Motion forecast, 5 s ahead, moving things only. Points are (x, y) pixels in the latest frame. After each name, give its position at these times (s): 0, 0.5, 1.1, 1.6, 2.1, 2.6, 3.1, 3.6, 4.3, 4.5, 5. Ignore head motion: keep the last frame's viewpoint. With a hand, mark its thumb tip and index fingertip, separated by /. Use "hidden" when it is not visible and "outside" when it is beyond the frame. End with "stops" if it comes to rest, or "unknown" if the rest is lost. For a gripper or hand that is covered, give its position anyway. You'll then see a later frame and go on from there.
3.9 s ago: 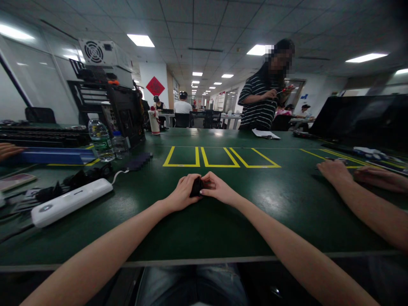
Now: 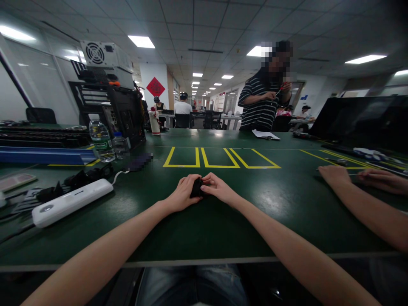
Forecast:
right hand: (203, 188)/(202, 183) (203, 191)/(202, 184) (202, 190)/(203, 183) (203, 197)/(202, 183) (202, 189)/(201, 182) (202, 187)/(201, 181) (202, 188)/(201, 181) (202, 187)/(202, 181) (201, 190)/(201, 181) (203, 194)/(202, 183) (202, 195)/(203, 182)

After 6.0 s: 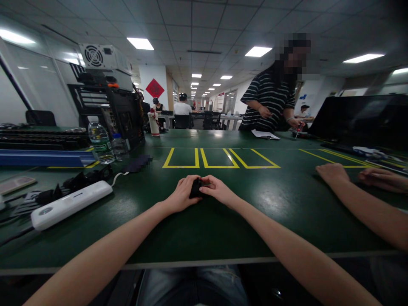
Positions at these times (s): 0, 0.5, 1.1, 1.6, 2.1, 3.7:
black round lid: (200, 187) (200, 187) (201, 187) (202, 187) (202, 187) (209, 194)
right hand: (201, 190)/(200, 182) (202, 188)/(201, 181) (202, 190)/(201, 180) (202, 193)/(202, 183) (202, 196)/(202, 183) (207, 202)/(206, 186)

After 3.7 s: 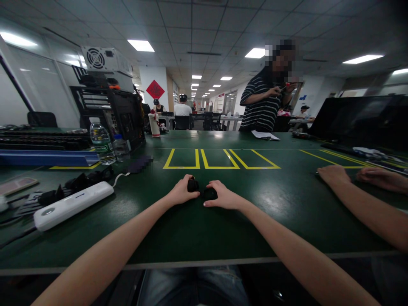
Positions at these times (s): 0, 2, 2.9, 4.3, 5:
black round lid: (210, 195) hidden (200, 189) (199, 185) (198, 184)
right hand: (207, 203)/(206, 187) (165, 184)/(167, 182) (201, 191)/(201, 183) (200, 184)/(200, 181) (200, 185)/(200, 182)

